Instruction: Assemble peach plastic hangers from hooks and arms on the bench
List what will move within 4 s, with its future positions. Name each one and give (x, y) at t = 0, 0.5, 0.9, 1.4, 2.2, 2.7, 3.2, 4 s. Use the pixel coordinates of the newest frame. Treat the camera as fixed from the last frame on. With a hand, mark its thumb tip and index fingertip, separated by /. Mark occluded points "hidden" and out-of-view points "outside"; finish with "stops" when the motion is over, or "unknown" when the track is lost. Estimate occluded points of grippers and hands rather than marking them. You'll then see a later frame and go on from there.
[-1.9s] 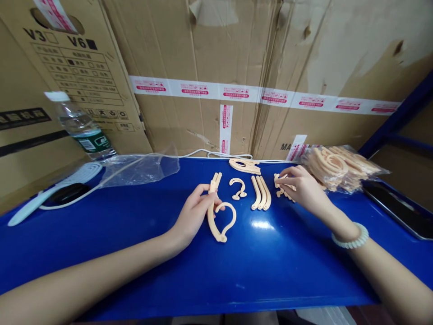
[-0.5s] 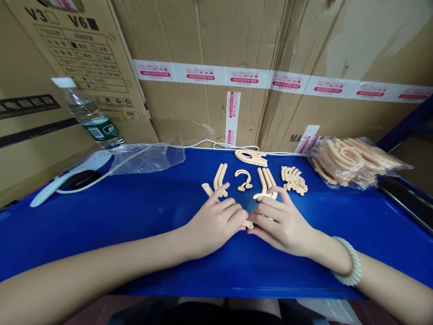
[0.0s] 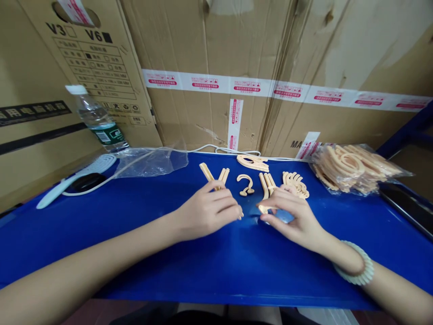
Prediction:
peach curved hanger arm: (208, 174) (211, 192) (214, 180) (221, 180) stops
peach hanger hook: (265, 209) (266, 197) (251, 188) (248, 183) stops
peach folding hanger: (252, 164) (252, 164) (252, 164) (252, 164) (252, 164) (252, 164) (254, 165) (267, 166)
left hand: (237, 210)/(237, 220) (215, 199)/(224, 194) (225, 202)/(230, 195) (230, 207)/(234, 197) (225, 198)/(233, 197) (225, 196)/(231, 192) (238, 228)/(244, 229) (235, 219)/(244, 219)
right hand: (260, 216)/(258, 211) (263, 202)/(260, 197) (254, 194)/(248, 192) (282, 190)/(275, 176) (298, 196)/(284, 186) (296, 179)/(288, 171) (277, 172)/(273, 167) (282, 164)/(279, 158)

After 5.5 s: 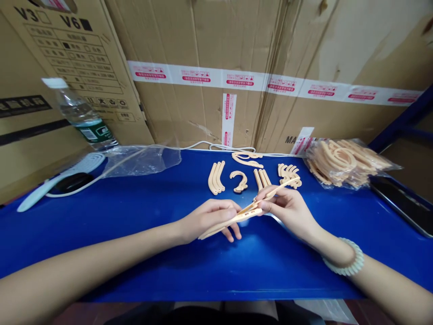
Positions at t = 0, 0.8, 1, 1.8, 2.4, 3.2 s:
peach folding hanger: (249, 210) (226, 247) (223, 240) (231, 222) (230, 216) (225, 206)
peach curved hanger arm: hidden hidden (293, 217) (259, 185) stops
small peach hanger clip: hidden hidden hidden hidden (239, 197) (298, 160)
left hand: (242, 211)/(240, 223) (244, 220)/(238, 236) (247, 214)/(240, 232) (235, 192)/(241, 195) (240, 200)/(244, 199) (234, 186)/(228, 205)
right hand: (258, 204)/(259, 202) (257, 225)/(251, 235) (268, 208)/(260, 216) (292, 172)/(291, 168) (243, 234)/(241, 239) (278, 187)/(272, 188)

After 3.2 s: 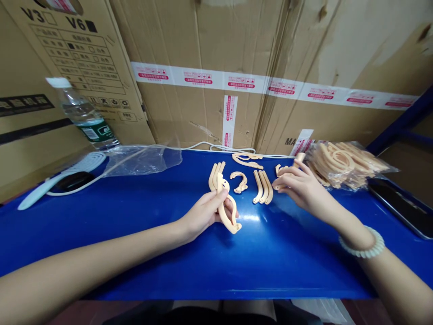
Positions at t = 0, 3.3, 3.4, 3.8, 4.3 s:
peach folding hanger: (227, 206) (227, 195) (227, 193) (232, 198) (232, 198)
left hand: (234, 187)/(229, 205) (236, 198)/(232, 192) (235, 196)/(234, 191) (234, 200)/(239, 194) (232, 198)/(236, 189)

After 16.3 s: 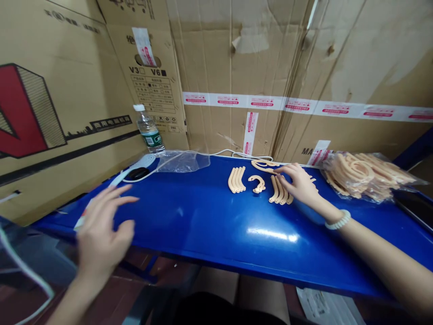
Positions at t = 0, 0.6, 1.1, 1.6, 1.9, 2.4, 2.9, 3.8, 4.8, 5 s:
peach folding hanger: (265, 166) (264, 164) (264, 161) (269, 191) (265, 198) (259, 188) (264, 202) (247, 221) (246, 208) (247, 207)
peach curved hanger arm: hidden hidden hidden hidden hidden hidden hidden (297, 231) (275, 189) (275, 189)
small white and red box: (81, 222) (30, 227) hidden hidden hidden hidden hidden hidden hidden hidden
left hand: (128, 219)/(136, 203) (247, 195)/(256, 196) (244, 195)/(254, 195) (258, 194)/(256, 182) (258, 198)/(257, 197) (244, 175)/(244, 179) (268, 202)/(257, 206) (267, 209)/(256, 221) (256, 192)/(260, 191) (252, 183)/(259, 187)
right hand: (277, 174)/(273, 174) (266, 166)/(267, 162) (265, 160)/(269, 157) (281, 186)/(278, 178) (272, 196)/(273, 197) (282, 185)/(284, 188) (271, 198)/(272, 196) (277, 210)/(271, 216) (281, 196)/(275, 183) (257, 227)/(251, 224)

